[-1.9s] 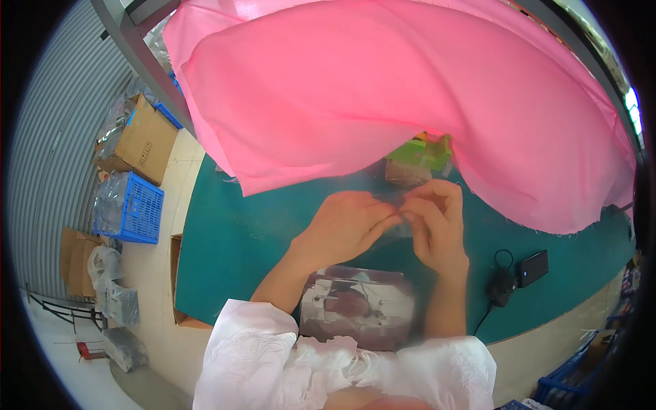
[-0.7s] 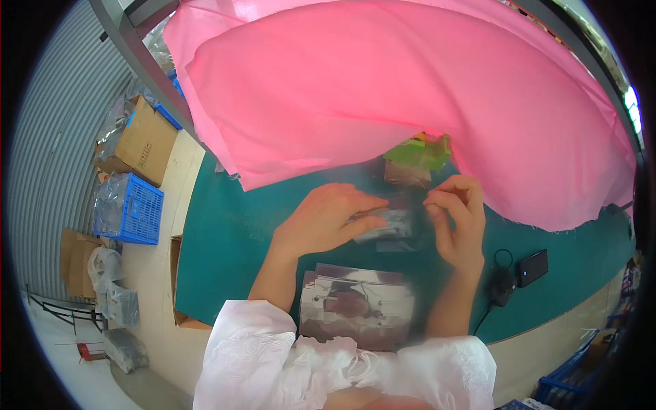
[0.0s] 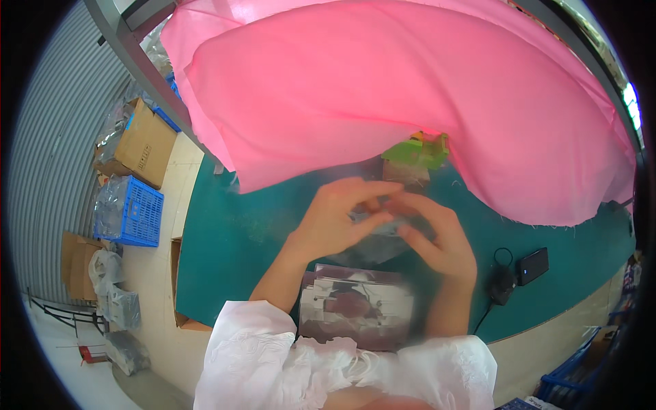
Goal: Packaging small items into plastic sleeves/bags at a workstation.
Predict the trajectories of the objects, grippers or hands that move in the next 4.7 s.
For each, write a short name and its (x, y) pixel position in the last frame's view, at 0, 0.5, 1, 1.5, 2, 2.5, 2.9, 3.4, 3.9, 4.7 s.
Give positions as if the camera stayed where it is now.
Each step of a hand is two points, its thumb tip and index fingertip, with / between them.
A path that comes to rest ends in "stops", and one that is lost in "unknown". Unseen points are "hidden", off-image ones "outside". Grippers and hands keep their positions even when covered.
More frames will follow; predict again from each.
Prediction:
clear plastic sleeve: (373, 225) (364, 216) (365, 228) (360, 235) (357, 237) (358, 236) (361, 238) (370, 234) (382, 242) (399, 242)
left hand: (382, 217)/(394, 187) (401, 223)/(416, 187) (401, 232)/(413, 179) (400, 236)/(407, 190) (396, 234)/(402, 193) (391, 228)/(394, 210) (395, 230)/(389, 224) (397, 230)/(395, 220) (396, 231)/(388, 227) (403, 228)/(402, 223)
right hand: (410, 227)/(404, 212) (411, 217)/(425, 208) (413, 226)/(434, 215) (411, 228)/(414, 186) (409, 228)/(414, 186) (407, 222)/(405, 211) (405, 224)/(405, 216) (416, 217)/(416, 211) (429, 216)/(429, 210) (445, 212)/(448, 208)

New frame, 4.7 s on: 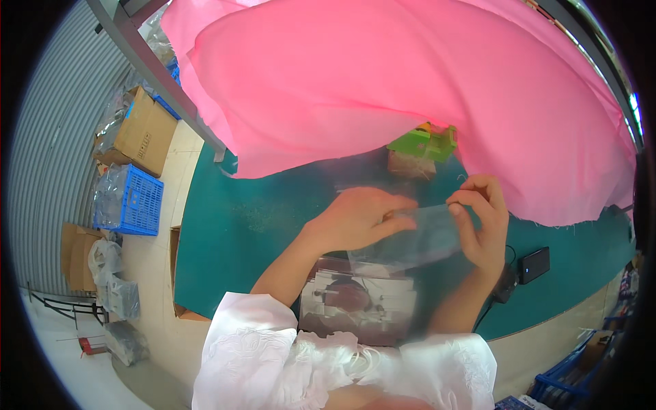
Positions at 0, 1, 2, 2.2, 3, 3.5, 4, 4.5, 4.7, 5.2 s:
clear plastic sleeve: (403, 237) (420, 235) (416, 231) (408, 222) (380, 203) (376, 220) (375, 219) (378, 223) stops
left hand: (407, 222)/(406, 216) (394, 224)/(391, 218) (378, 220)/(380, 213) (375, 213)/(378, 202) (351, 224)/(355, 217) (350, 246)/(351, 239) (357, 239)/(370, 214) (356, 243)/(371, 216) (357, 243)/(371, 216) (356, 245)/(373, 222)
right hand: (451, 206)/(454, 203) (471, 202)/(475, 200) (476, 200)/(478, 197) (472, 212)/(471, 202) (416, 222)/(414, 220) (404, 245)/(406, 238) (407, 203)/(411, 191) (406, 210)/(408, 201) (401, 210)/(402, 200) (397, 206)/(401, 205)

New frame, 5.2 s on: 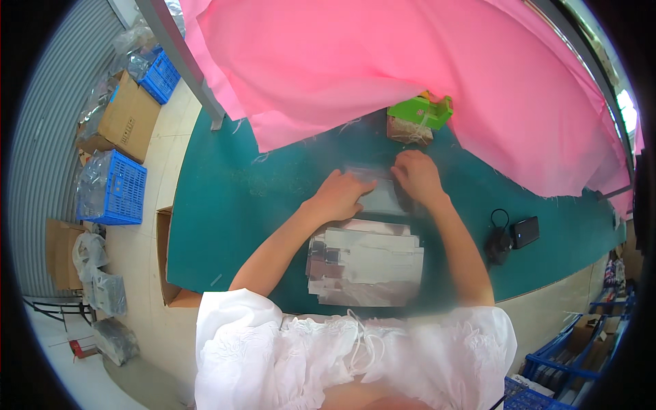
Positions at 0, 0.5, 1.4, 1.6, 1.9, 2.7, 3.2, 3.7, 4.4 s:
left hand: (358, 208)/(373, 185) (360, 201)/(372, 182) (375, 168)/(378, 147) (377, 173)/(382, 152) (381, 172)/(384, 159) (388, 168)/(381, 159) (390, 172)/(383, 165) (389, 174)/(386, 172) (375, 178)/(376, 175)
right hand: (396, 170)/(400, 169) (390, 170)/(380, 161) (367, 283)/(353, 250) (402, 197)/(401, 175) (410, 166)/(409, 153) (407, 172)/(414, 169) (399, 168)/(411, 174) (399, 172)/(403, 170) (392, 173)/(391, 167)

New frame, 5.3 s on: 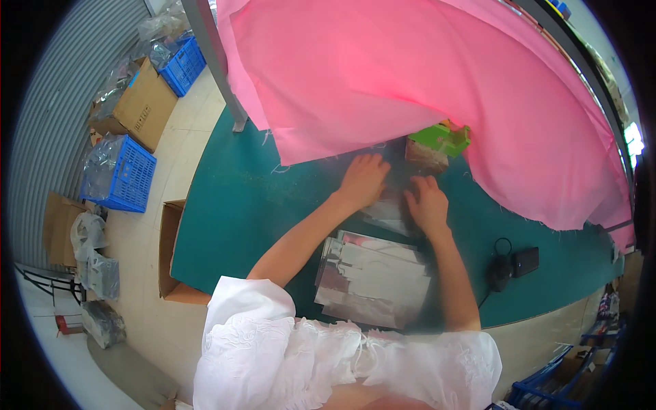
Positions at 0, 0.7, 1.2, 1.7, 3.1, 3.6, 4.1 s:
clear plastic sleeve: hidden hidden (383, 207) (388, 206) (401, 258) (397, 240) (398, 246)
left hand: (381, 184)/(384, 176) (372, 179)/(379, 177) (371, 178)/(378, 177) (369, 180)/(376, 178) (416, 226)/(425, 171) (416, 240)/(432, 199) (413, 241)/(429, 213)
right hand: (408, 195)/(413, 182) (401, 189)/(403, 182) (419, 201)/(426, 183) (386, 225)/(390, 196) (444, 254)/(440, 251) (432, 238)/(433, 215) (429, 240)/(435, 222)

